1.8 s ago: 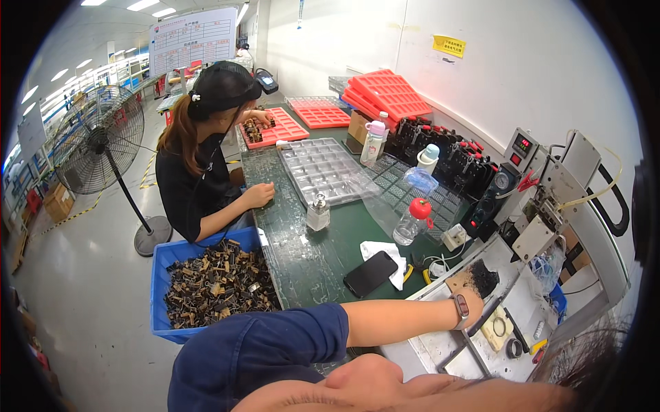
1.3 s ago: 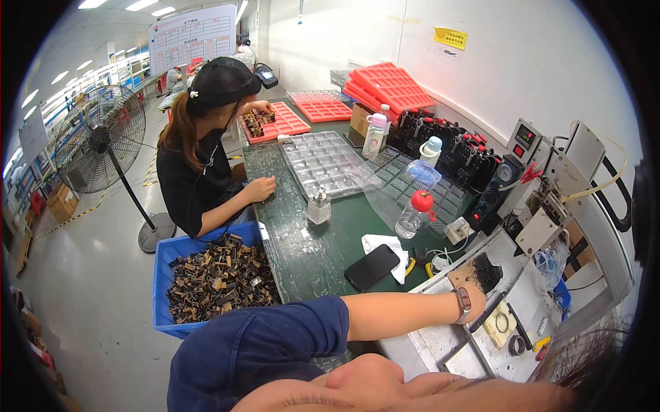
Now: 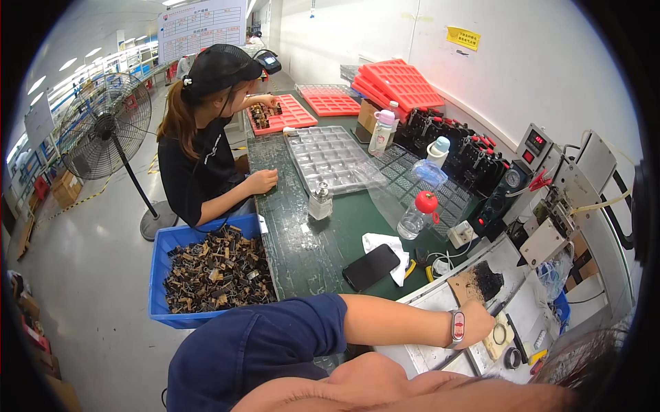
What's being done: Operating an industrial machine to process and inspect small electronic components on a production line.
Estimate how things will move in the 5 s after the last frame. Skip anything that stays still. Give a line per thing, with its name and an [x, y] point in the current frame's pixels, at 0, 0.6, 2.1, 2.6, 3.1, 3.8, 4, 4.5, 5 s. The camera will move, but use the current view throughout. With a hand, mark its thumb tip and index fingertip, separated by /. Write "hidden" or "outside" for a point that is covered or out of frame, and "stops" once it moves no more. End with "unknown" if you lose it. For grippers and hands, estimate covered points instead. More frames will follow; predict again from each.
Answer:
cardboard scrap with black glue: [477, 283] [477, 283] [493, 263] [495, 274] [474, 292] stops
left hand: [475, 330]/[476, 326] [478, 314]/[480, 305] [481, 270]/[459, 237] [490, 296]/[482, 253] [492, 334]/[509, 310] outside/[486, 400] outside outside/[466, 411] unknown
right hand: [401, 377]/[414, 378] [402, 387]/[414, 389] [369, 405]/[378, 411] outside outside outside outside [531, 351]/[544, 343] [525, 338]/[539, 331]

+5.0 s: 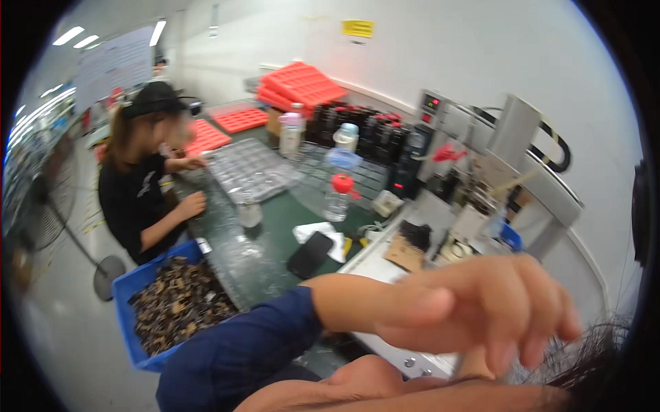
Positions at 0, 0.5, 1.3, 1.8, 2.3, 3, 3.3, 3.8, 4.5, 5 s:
thin black ring: [459, 249] [459, 249] [459, 249] [459, 249] [459, 249] [459, 249] [459, 249] [459, 249] [452, 262] [442, 279]
thin black ring: [470, 276] [480, 274] [474, 271] [475, 265] [480, 258] [487, 271] [488, 273] [488, 281] [491, 278] [462, 271]
left hand: [434, 317]/[496, 381] [429, 368]/[451, 390] [346, 388]/[366, 393] [342, 385]/[372, 384] [346, 410]/[379, 406] outside outside [431, 369]/[438, 361] [456, 272]/[450, 245] [429, 293]/[435, 236]
right hand: [478, 270]/[490, 260] [476, 271]/[487, 258] [472, 273]/[479, 258] [476, 269]/[481, 255] [475, 259]/[481, 249] [472, 265]/[484, 252] [474, 267]/[490, 256] [472, 271]/[488, 256] [463, 268]/[485, 247] [434, 266]/[453, 261]

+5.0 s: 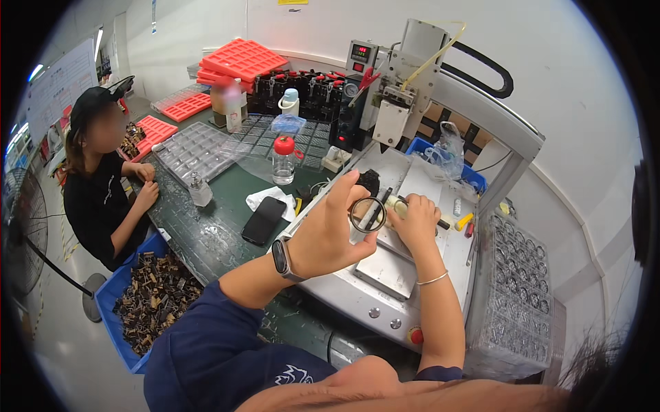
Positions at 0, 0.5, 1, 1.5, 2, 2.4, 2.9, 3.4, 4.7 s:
thin black ring: [367, 214] [311, 206] [218, 226] [215, 221] hidden hidden hidden hidden hidden
left hand: [370, 235]/[353, 170] [310, 223]/[292, 171] [224, 227]/[207, 209] [394, 211]/[394, 187] [401, 230]/[402, 215] [399, 231]/[397, 221] [399, 234]/[398, 221] [394, 238]/[398, 223] [397, 231]/[400, 218]
right hand: [386, 212]/[406, 204] [393, 213]/[403, 208] [397, 215]/[403, 209] [397, 219]/[408, 216] [398, 231]/[405, 220] [397, 233]/[403, 227] [398, 235]/[403, 228] [401, 233]/[405, 228] [403, 231]/[404, 229]

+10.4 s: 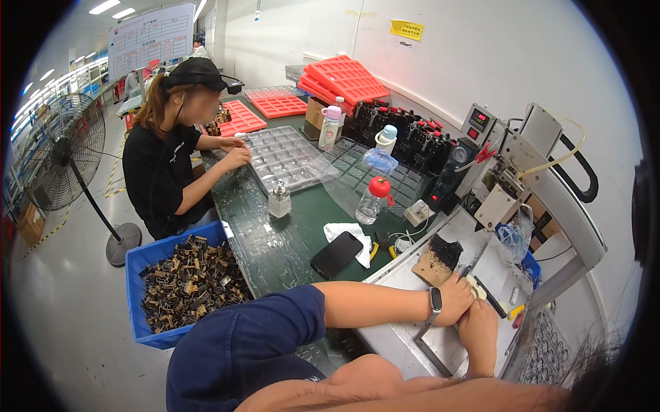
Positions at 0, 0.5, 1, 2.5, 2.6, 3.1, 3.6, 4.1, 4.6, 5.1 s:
left hand: [459, 312]/[463, 298] [460, 311]/[465, 295] [461, 310]/[464, 294] [465, 308]/[466, 295] [459, 310]/[459, 300] [463, 307]/[467, 297] [468, 319]/[477, 301] [470, 307]/[476, 289] [443, 282]/[439, 236] [435, 281]/[432, 242]

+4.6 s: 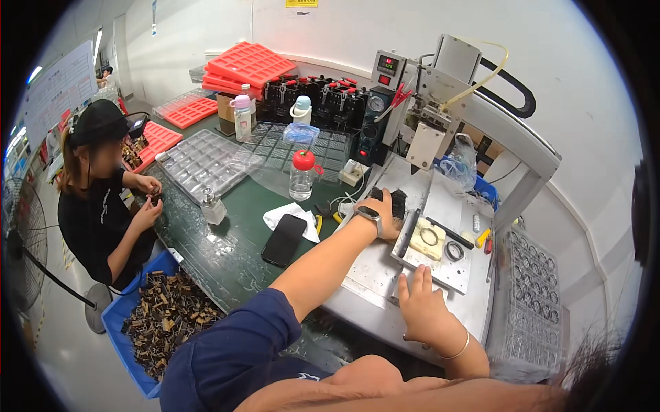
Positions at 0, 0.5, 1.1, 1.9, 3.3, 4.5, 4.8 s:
cardboard scrap with black glue: [391, 209] [390, 206] [406, 204] [406, 203] [393, 203] [383, 211] [383, 211]
left hand: [396, 233]/[377, 190] [387, 234]/[372, 197] [406, 220]/[384, 181] [405, 221]/[389, 191] [393, 223]/[379, 190] [433, 283]/[445, 251] [427, 305]/[442, 282]
right hand: [409, 329]/[406, 275] [409, 328]/[405, 277] [408, 330]/[404, 277] [411, 319]/[405, 278] [407, 336]/[403, 278] [462, 332]/[476, 318] [456, 242]/[469, 220]

